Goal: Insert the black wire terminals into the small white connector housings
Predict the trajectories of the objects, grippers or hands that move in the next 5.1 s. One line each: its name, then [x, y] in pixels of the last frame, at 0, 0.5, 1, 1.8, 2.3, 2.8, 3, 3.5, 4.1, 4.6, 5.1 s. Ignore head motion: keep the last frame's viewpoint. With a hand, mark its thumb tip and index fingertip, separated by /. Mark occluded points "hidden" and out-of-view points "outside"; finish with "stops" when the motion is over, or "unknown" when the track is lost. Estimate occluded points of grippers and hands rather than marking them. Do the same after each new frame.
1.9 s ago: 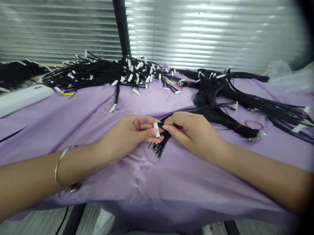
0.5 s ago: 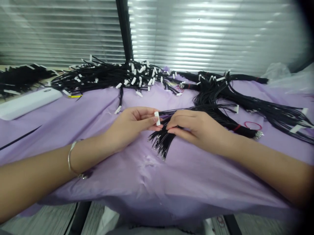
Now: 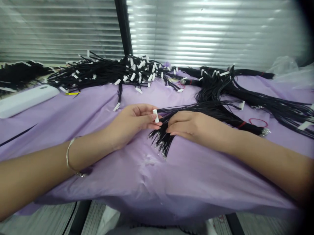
small white connector housing with black wires attached: [156, 116] [155, 115] [157, 120] [158, 122] [158, 123] [158, 124] [159, 124] [159, 123] [158, 124] [160, 126] [157, 127]
bundle of black wires with metal terminals and red band: [209, 114] [215, 111] [218, 111] [215, 112] [214, 112] [213, 112] [213, 113] [216, 109] [216, 109] [216, 110] [216, 112]
left hand: [160, 116]/[161, 114] [161, 115]/[161, 113] [162, 119]/[165, 118] [162, 122]/[165, 121] [162, 123]/[165, 120] [163, 124]/[166, 121] [163, 126]/[166, 122] [165, 125]/[167, 124] [165, 123]/[165, 122] [165, 126]/[165, 124] [164, 127]/[166, 126]
right hand: [173, 132]/[167, 136] [174, 127]/[168, 128] [176, 119]/[175, 124] [174, 120]/[175, 126] [175, 123]/[176, 128] [176, 124]/[176, 129] [176, 124]/[177, 128] [171, 123]/[171, 127] [169, 123]/[171, 128] [171, 123]/[171, 129] [166, 122]/[166, 128]

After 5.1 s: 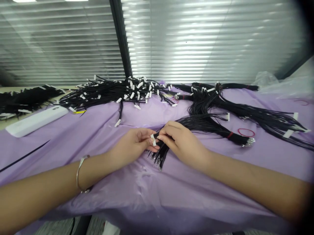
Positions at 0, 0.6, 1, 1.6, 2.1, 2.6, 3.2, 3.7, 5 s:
small white connector housing with black wires attached: [153, 140] [153, 138] [150, 132] [147, 128] [149, 130] [151, 133] [152, 134] [154, 137] [155, 137]
bundle of black wires with metal terminals and red band: [201, 125] [198, 125] [198, 125] [197, 123] [194, 122] [197, 124] [199, 123] stops
left hand: [159, 140]/[160, 138] [158, 137]/[159, 135] [154, 131]/[154, 131] [150, 127]/[150, 129] [153, 130]/[155, 131] [155, 133]/[159, 133] [157, 136]/[160, 135] [159, 138]/[162, 137] [159, 138]/[161, 138]
right hand: [160, 135]/[161, 140] [166, 132]/[166, 129] [165, 147]/[165, 146] [161, 139]/[162, 140] [165, 136]/[164, 136] [166, 136]/[165, 137] [163, 133]/[166, 136] [166, 136]/[167, 139] [167, 138]/[168, 141]

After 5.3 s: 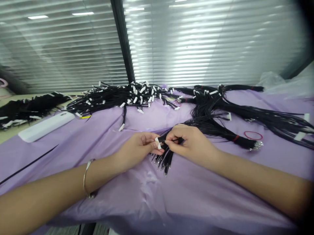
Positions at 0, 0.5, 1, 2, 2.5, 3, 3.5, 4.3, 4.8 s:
small white connector housing with black wires attached: [158, 143] [157, 144] [159, 143] [155, 137] [154, 136] [154, 138] stops
bundle of black wires with metal terminals and red band: [205, 127] [204, 129] [202, 132] [204, 126] [201, 128] [202, 129] [202, 129] [201, 130] [199, 130]
left hand: [163, 143]/[165, 143] [163, 144]/[165, 144] [164, 146]/[167, 145] [159, 138]/[160, 138] [157, 136]/[158, 137] [161, 138]/[162, 139] [160, 140]/[162, 138] stops
right hand: [170, 142]/[169, 145] [165, 142]/[167, 146] [167, 143]/[168, 147] [169, 140]/[167, 138] [167, 145]/[166, 145] [167, 140]/[165, 141] [168, 139]/[168, 141] stops

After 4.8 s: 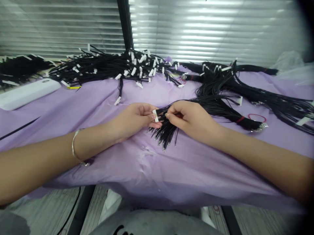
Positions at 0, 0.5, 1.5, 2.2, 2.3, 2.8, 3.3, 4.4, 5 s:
small white connector housing with black wires attached: [156, 116] [156, 117] [155, 117] [152, 109] [153, 111] [155, 114] [156, 116] [155, 116] [154, 102]
left hand: [160, 118]/[164, 117] [162, 117]/[165, 117] [163, 119]/[166, 119] [157, 111]/[156, 110] [157, 112]/[157, 111] [159, 114]/[162, 115] [160, 116]/[164, 116] [160, 117]/[163, 117] [161, 104]/[162, 98]
right hand: [169, 116]/[170, 121] [170, 119]/[170, 122] [164, 118]/[162, 123] [169, 123]/[167, 124] [169, 122]/[164, 122] [171, 118]/[170, 121] [170, 118]/[168, 118] [163, 116]/[164, 120] [176, 107]/[172, 105]

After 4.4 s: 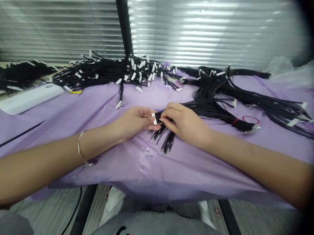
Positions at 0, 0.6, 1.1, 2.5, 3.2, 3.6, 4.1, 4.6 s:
small white connector housing with black wires attached: [154, 119] [153, 106] [149, 109] [152, 110] stops
left hand: [159, 119]/[162, 120] [159, 107]/[160, 102] [155, 110]/[154, 110] [159, 110]/[159, 110] [157, 111]/[158, 111] stops
right hand: [162, 119]/[163, 123] [173, 110]/[170, 109] [169, 116]/[162, 108] [175, 123]/[174, 124] [172, 124]/[172, 126] [171, 125]/[168, 126] [171, 124]/[166, 122] [173, 127]/[174, 130]

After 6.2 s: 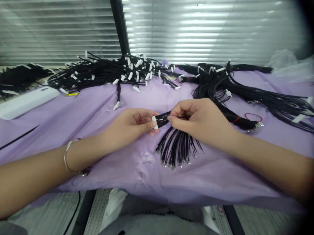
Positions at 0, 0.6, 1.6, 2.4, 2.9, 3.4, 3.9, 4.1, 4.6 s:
left hand: [158, 125]/[164, 120] [161, 129]/[167, 126] [155, 120]/[158, 117] [158, 123]/[161, 120] [159, 125]/[161, 119] [158, 125]/[162, 119] [159, 126]/[163, 122] [159, 127]/[164, 122] [159, 127]/[168, 121]
right hand: [173, 121]/[172, 123] [168, 122]/[167, 128] [168, 129]/[164, 132] [174, 118]/[175, 121] [173, 120]/[175, 125] [173, 119]/[172, 125] [170, 123]/[167, 127] [170, 123]/[168, 128] [167, 122]/[165, 127]

